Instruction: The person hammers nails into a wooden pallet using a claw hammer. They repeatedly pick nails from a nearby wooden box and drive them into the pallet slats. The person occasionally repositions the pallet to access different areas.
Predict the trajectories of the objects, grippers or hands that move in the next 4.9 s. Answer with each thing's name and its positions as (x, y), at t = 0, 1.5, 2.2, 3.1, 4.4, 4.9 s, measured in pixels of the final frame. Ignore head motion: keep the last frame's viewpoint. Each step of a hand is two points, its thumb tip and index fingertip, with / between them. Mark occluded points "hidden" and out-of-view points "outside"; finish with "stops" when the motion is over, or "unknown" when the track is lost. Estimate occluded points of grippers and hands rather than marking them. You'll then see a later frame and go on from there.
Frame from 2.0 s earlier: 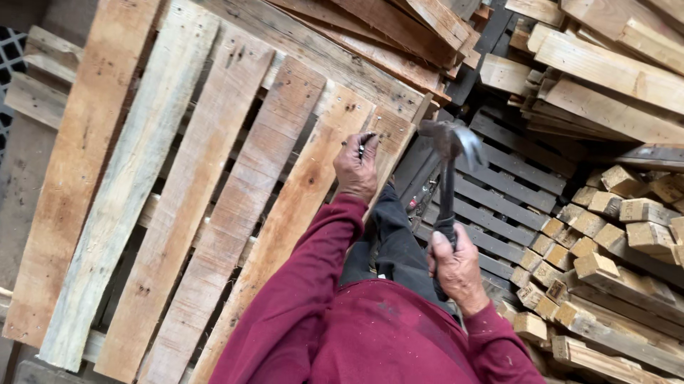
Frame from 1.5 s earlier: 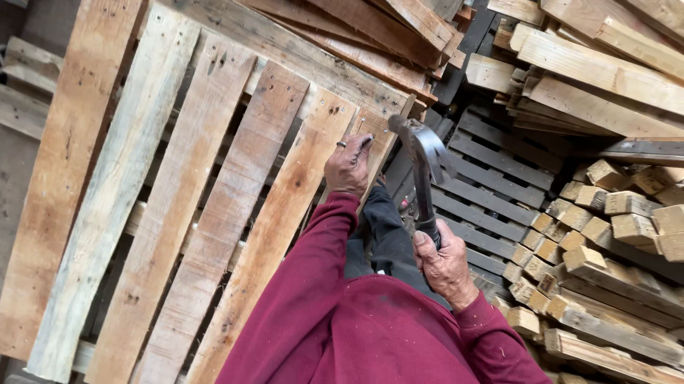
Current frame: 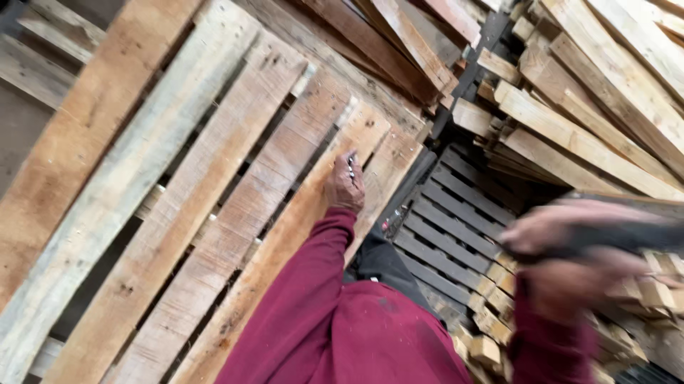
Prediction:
claw hammer with black grip: (631, 235) (427, 198) (423, 179) (164, 216) (80, 270) (19, 282)
handful of nails: (351, 167) (350, 165) (301, 204) (198, 306) outside outside
left hand: (354, 158)/(352, 151) (360, 161)/(349, 158) (303, 183)/(299, 188) (189, 298)/(196, 290) outside outside
right hand: (573, 261)/(543, 244) (426, 230)/(424, 245) (423, 212)/(422, 225) (218, 236)/(223, 224) (105, 289)/(137, 281) (44, 302)/(91, 285)

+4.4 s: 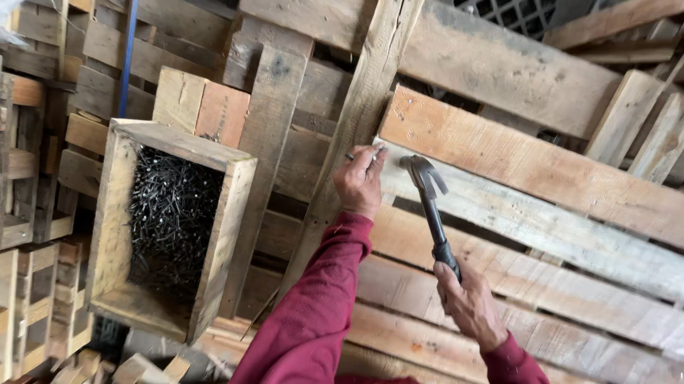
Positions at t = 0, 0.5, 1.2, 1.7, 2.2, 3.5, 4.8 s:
claw hammer with black grip: (434, 219) (441, 197) (437, 236) (434, 244) (413, 247) (416, 264) hidden
handful of nails: (364, 158) (369, 156) (357, 138) (353, 148) hidden hidden hidden
left hand: (383, 153)/(379, 145) (390, 150)/(387, 141) (379, 128)/(364, 146) (372, 141)/(360, 151) (335, 133)/(336, 140) unknown
right hand: (438, 263)/(435, 273) (447, 245)/(444, 254) (433, 275)/(427, 275) (429, 277)/(426, 283) (414, 289)/(415, 288) (423, 315)/(421, 289) (581, 307)/(556, 277)

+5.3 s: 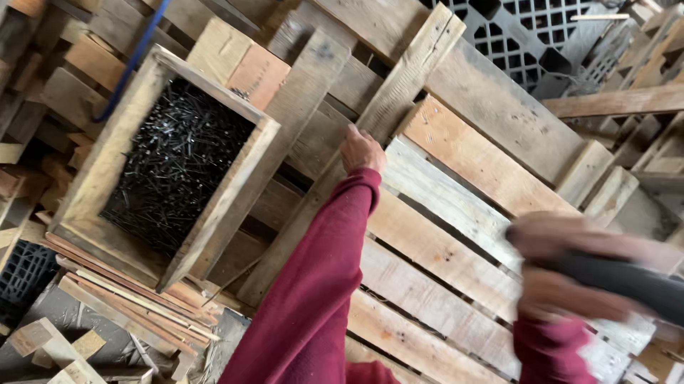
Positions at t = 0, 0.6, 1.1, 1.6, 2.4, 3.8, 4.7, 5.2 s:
claw hammer with black grip: (641, 286) (434, 235) (425, 225) (437, 217) (662, 282) (417, 266) (414, 243) (394, 277)
handful of nails: hidden (366, 168) (374, 170) (341, 161) (345, 151) (353, 188) (332, 208) (328, 210)
left hand: (363, 125)/(359, 128) (388, 160)/(385, 155) (390, 166)/(392, 155) (339, 144)/(340, 138) (352, 140)/(348, 143) (372, 182)/(368, 177) (354, 204)/(348, 196) (347, 209)/(343, 203)
right hand: (550, 271)/(518, 237) (431, 266)/(426, 263) (432, 260)/(425, 261) (447, 247)/(441, 260) (618, 279)/(584, 258) (409, 309)/(405, 307) (414, 280)/(416, 294) (388, 308)/(383, 315)

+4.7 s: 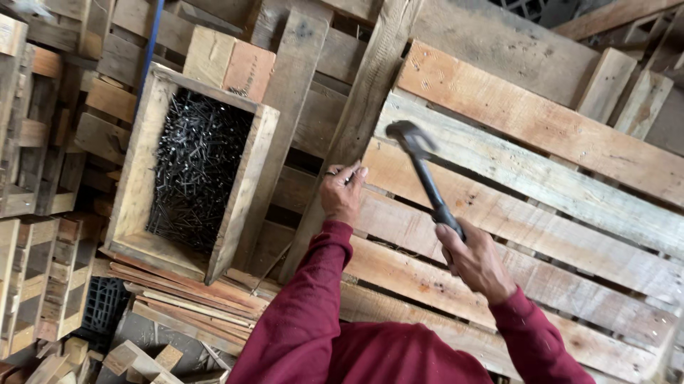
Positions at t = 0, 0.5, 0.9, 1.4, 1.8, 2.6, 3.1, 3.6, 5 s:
claw hammer with black grip: (431, 190) (421, 231) (399, 235) (515, 182) (435, 173) (623, 177) (448, 193) (435, 214) (591, 198)
handful of nails: (344, 177) (341, 180) (325, 187) (341, 169) (345, 165) (333, 166) (332, 167) (335, 172) (323, 158)
left hand: (365, 167)/(358, 162) (359, 174)/(354, 170) (343, 183)/(339, 177) (360, 159)/(359, 159) (362, 154)/(358, 153) (342, 155)/(343, 151) (328, 154)/(329, 154) (351, 164)/(351, 163) (321, 144)/(320, 149)
right hand: (437, 225)/(443, 241) (419, 262)/(417, 271) (404, 276)/(404, 283) (476, 245)/(463, 240) (446, 196)/(448, 211) (588, 216)/(555, 185) (443, 244)/(443, 232) (434, 250)/(432, 256) (521, 229)/(496, 212)

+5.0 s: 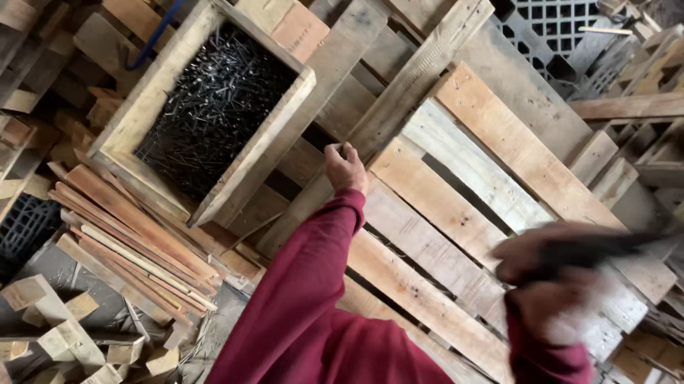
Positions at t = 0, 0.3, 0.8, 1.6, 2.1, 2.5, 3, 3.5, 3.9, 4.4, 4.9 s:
claw hammer with black grip: (604, 247) (439, 220) (417, 216) (423, 240) (425, 256) (435, 234) (434, 243) (398, 262) (562, 337) (547, 274) (541, 259)
handful of nails: (343, 151) hidden hidden (354, 178) (357, 185) (352, 182) (336, 194) (327, 199) (333, 195) (331, 192) (324, 193)
left hand: (347, 137)/(343, 142) (345, 141)/(348, 138) (342, 137)/(339, 135) (368, 173)/(367, 168) (376, 182)/(375, 176) (371, 181)/(369, 175) (356, 193)/(351, 183) (349, 198)/(348, 190) (353, 189)/(354, 184) (352, 187)/(341, 183) (346, 182)/(332, 185)
right hand: (536, 259)/(511, 241) (440, 237)/(435, 248) (431, 238)/(437, 251) (415, 283)/(412, 284) (416, 296)/(408, 288) (427, 283)/(414, 282) (426, 273)/(413, 281) (398, 296)/(391, 304) (505, 368)/(486, 338) (507, 309)/(483, 312) (481, 302)/(474, 298)

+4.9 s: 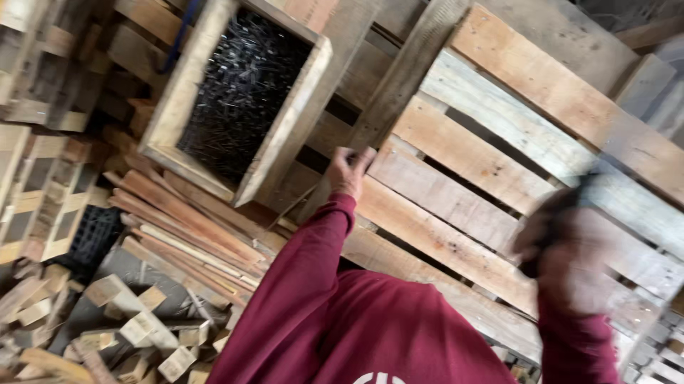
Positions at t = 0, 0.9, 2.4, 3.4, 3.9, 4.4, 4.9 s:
claw hammer with black grip: (588, 181) (427, 197) (443, 199) (442, 175) (491, 148) (435, 173) (439, 178)
handful of nails: (353, 159) (347, 163) (363, 166) hidden hidden hidden (329, 197)
left hand: (373, 145)/(360, 150) (345, 150)/(349, 140) (374, 156)/(373, 151) (318, 146)/(323, 141) (324, 140)/(321, 134) (317, 142)/(319, 145) (339, 177)/(342, 179)
right hand: (527, 235)/(518, 234) (427, 229)/(426, 244) (452, 231)/(453, 243) (461, 222)/(457, 225) (497, 200)/(488, 214) (452, 208)/(457, 216) (449, 216)/(454, 216)

